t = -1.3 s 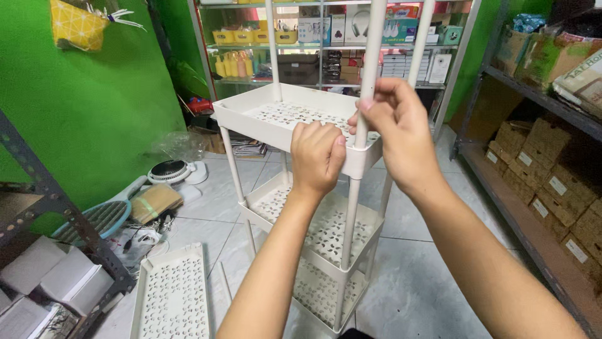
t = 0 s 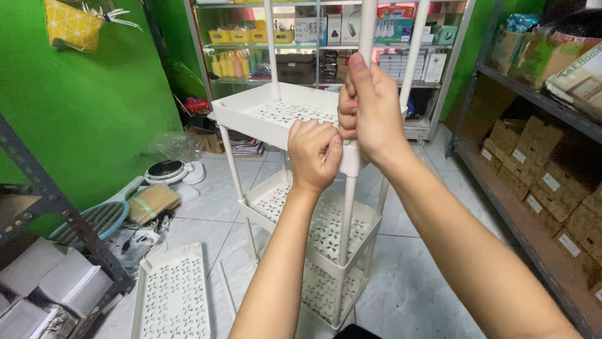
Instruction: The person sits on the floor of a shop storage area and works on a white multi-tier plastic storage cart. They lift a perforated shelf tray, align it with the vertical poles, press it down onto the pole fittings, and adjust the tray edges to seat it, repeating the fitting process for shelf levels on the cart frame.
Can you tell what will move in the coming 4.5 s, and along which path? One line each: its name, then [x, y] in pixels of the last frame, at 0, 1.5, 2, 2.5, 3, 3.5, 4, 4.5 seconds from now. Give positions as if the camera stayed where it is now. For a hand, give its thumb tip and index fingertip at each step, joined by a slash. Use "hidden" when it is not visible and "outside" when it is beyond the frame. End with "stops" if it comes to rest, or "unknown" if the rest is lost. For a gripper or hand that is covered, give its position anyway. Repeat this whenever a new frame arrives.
white multi-tier plastic cart: [325, 207] [318, 208] [312, 205] stops
white plastic pole: [364, 58] [351, 65] [346, 61] [348, 63] [347, 66] [344, 65] [353, 58] [350, 64]
left hand: [342, 137]/[332, 146] [333, 136]/[324, 145] [328, 135]/[317, 147] [327, 135]/[325, 144] [328, 133]/[318, 144] stops
right hand: [362, 54]/[356, 89] [340, 80]/[336, 80] [364, 47]/[352, 99] [335, 81]/[334, 92] [361, 45]/[355, 99] [348, 65]/[335, 81] [349, 39]/[357, 88] [341, 73]/[335, 72]

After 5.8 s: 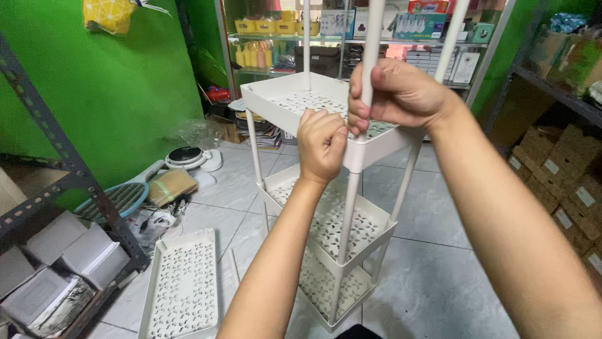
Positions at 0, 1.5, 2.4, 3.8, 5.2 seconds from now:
white multi-tier plastic cart: [331, 200] [332, 198] [332, 198] [324, 221] [324, 221]
white plastic pole: [372, 52] [378, 48] [374, 48] [333, 99] [249, 281]
left hand: [348, 127]/[346, 136] [351, 128]/[339, 136] [352, 126]/[340, 135] [293, 164]/[298, 145] [250, 304]/[247, 283]
right hand: [378, 66]/[354, 91] [368, 93]/[371, 91] [374, 103]/[359, 93] [330, 125]/[324, 107] [260, 314]/[259, 300]

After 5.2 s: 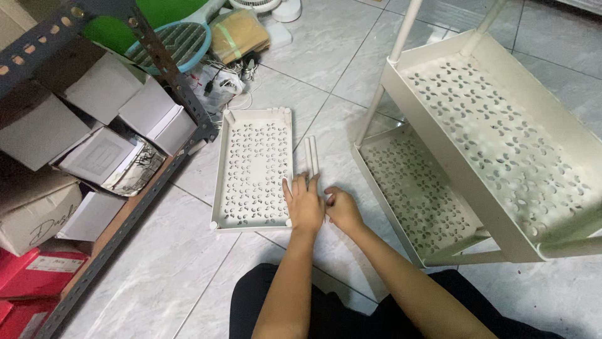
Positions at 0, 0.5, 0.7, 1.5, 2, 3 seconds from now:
white multi-tier plastic cart: [489, 151] [489, 151] [489, 151] outside outside outside
left hand: [316, 198]/[316, 174] [320, 190]/[321, 165] [347, 177]/[352, 148] unknown
right hand: [323, 207]/[324, 192] [334, 202]/[342, 172] [380, 184]/[400, 140] unknown

